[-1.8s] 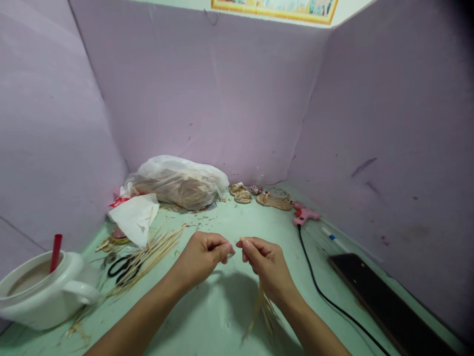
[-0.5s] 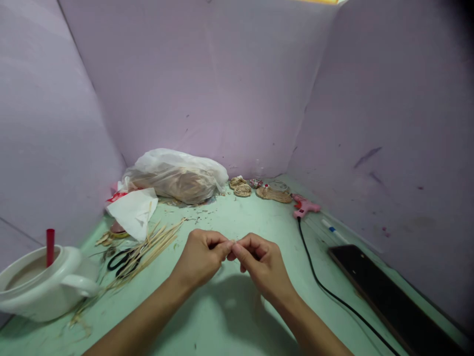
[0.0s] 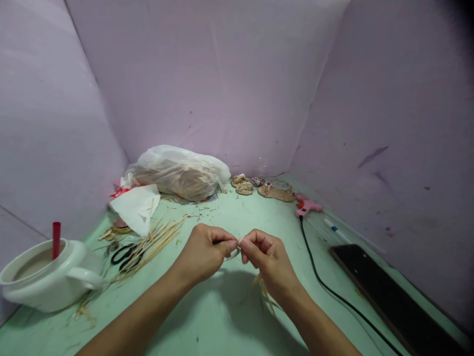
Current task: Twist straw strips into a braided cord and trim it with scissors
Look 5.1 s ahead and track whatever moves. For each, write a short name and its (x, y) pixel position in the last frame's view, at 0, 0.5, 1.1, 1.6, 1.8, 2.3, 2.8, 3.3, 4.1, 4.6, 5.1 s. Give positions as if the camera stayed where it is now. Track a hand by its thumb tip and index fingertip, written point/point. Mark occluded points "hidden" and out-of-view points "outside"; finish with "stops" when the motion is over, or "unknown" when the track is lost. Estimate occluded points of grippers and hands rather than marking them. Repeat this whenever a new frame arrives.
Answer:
bundle of straw strips: (261, 287) (261, 313) (277, 301) hidden hidden hidden (263, 290) (272, 307) (268, 301) (265, 296) (277, 299)
thin white tape roll: (233, 254) (235, 238) (254, 268) (241, 268) (245, 268) (231, 267) (224, 259) (223, 267) (229, 250) (231, 254) hidden
left hand: (236, 243)/(237, 257) (246, 259)/(249, 267) (228, 254)/(251, 251) (249, 242)/(244, 240) (249, 242)/(247, 241) (245, 238)/(243, 258) (242, 245)/(238, 257) (241, 257)/(247, 251) (239, 241)/(238, 247) (244, 242)/(240, 243) (238, 247)/(243, 252)
right hand: (239, 240)/(244, 253) (239, 269)/(243, 281) (251, 233)/(247, 232) (246, 240)/(241, 235) (246, 242)/(242, 236) (248, 240)/(242, 237) (240, 245)/(241, 247) (245, 258)/(248, 265) (240, 240)/(238, 243) (242, 243)/(247, 249) (238, 250)/(246, 256)

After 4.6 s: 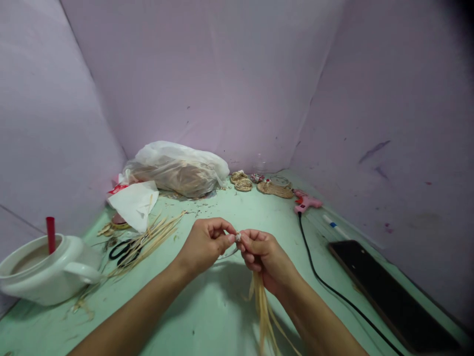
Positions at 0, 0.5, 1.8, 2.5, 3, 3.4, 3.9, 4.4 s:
bundle of straw strips: (260, 291) (272, 294) (276, 300) (267, 298) (262, 297) (267, 301) (255, 289) (256, 283)
thin white tape roll: (227, 249) hidden (222, 257) hidden hidden hidden hidden (167, 190)
left hand: (240, 237)/(236, 238) (234, 243)/(239, 247) (237, 244)/(241, 243) (231, 237)/(234, 242) (227, 241)/(229, 246) (228, 242)/(229, 250) (230, 255)/(233, 257) (170, 204)/(188, 190)
right hand: (238, 238)/(243, 244) (234, 245)/(242, 251) (238, 245)/(245, 252) (235, 241)/(232, 241) (229, 240)/(229, 245) (231, 240)/(234, 250) (234, 244)/(239, 256) (235, 235)/(240, 250)

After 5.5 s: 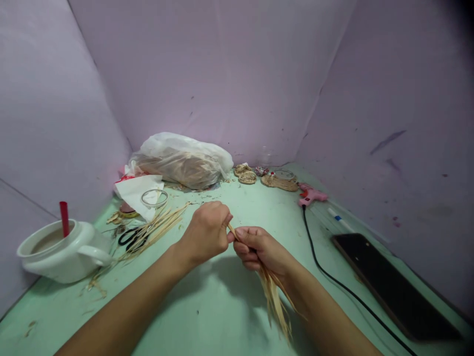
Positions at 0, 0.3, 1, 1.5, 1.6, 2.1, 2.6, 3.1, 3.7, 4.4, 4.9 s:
bundle of straw strips: (267, 283) (268, 278) (270, 282) (202, 205) (204, 221) (272, 318) (268, 319) (245, 298) (242, 276) (239, 282) (238, 283)
left hand: (228, 216)/(225, 228) (225, 205)/(224, 221) (222, 207)/(217, 220) (163, 172)/(156, 188) (170, 180)/(161, 195) (237, 246)/(226, 263) (241, 251)/(230, 262) (240, 246)/(235, 249) (241, 246)/(236, 247) (240, 251)/(239, 248) (240, 252)/(240, 251)
right hand: (233, 229)/(230, 241) (235, 229)/(231, 236) (231, 235)/(239, 246) (247, 252)/(252, 261) (263, 241)/(264, 248) (237, 274)/(236, 278) (239, 270)/(232, 278) (231, 253)/(233, 255) (234, 250)/(235, 246) (241, 248)/(239, 246) (241, 260)/(238, 245)

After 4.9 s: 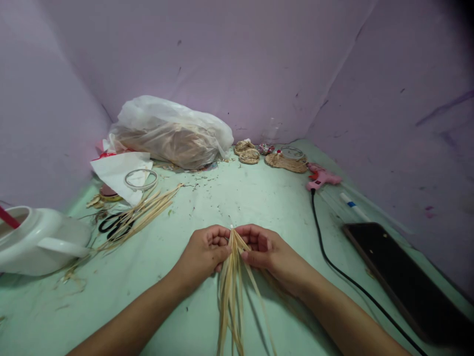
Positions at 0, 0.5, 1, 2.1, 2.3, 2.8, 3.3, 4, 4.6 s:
left hand: (236, 247)/(236, 243) (239, 249)/(238, 243) (237, 249)/(235, 240) (241, 252)/(235, 236) (241, 254)/(236, 236) (236, 254)/(234, 235) (238, 253)/(234, 234) (240, 256)/(237, 237) (239, 265)/(239, 240)
right hand: (237, 258)/(234, 238) (238, 249)/(233, 235) (234, 248)/(234, 237) (233, 248)/(235, 237) (234, 248)/(234, 237) (234, 248)/(233, 240) (236, 249)/(234, 241) (235, 252)/(234, 240) (236, 248)/(235, 240)

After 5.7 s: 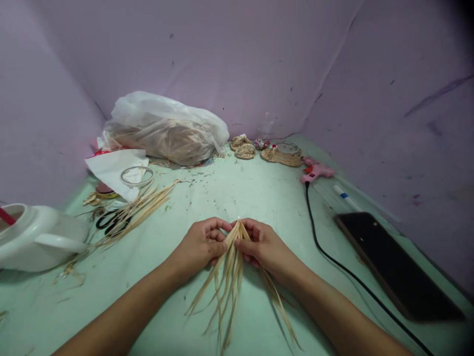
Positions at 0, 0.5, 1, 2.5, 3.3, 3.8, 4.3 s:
bundle of straw strips: (233, 271) (233, 273) (233, 272) (243, 265) (247, 272) stops
left hand: (232, 247)/(232, 233) (237, 250)/(236, 236) (227, 256)/(236, 240) (233, 256)/(236, 240) (237, 250)/(238, 229) (243, 251)/(240, 232) (227, 241)/(224, 221)
right hand: (234, 244)/(231, 232) (232, 244)/(231, 234) (234, 244)/(232, 234) (233, 231)/(231, 231) (235, 235)/(235, 228) (234, 242)/(231, 231) (232, 242)/(232, 235)

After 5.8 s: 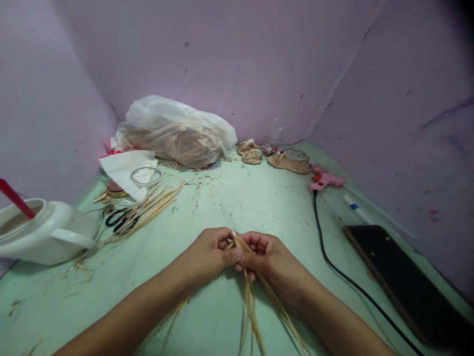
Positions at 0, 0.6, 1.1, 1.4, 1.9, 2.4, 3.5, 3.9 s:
bundle of straw strips: (248, 287) (254, 281) (252, 276) (229, 270) (228, 267) (245, 274) (261, 294) (261, 289)
left hand: (251, 252)/(248, 253) (243, 243)/(237, 260) (236, 246)/(226, 258) (234, 243)/(230, 250) (238, 236)/(227, 250) (253, 243)/(234, 257) (241, 262)/(240, 273) (251, 287)/(258, 287)
right hand: (233, 259)/(233, 248) (235, 255)/(237, 249) (244, 243)/(241, 255) (240, 256)/(226, 255) (240, 275)/(226, 268) (244, 241)/(241, 237) (243, 238)/(248, 247) (248, 235)/(254, 249)

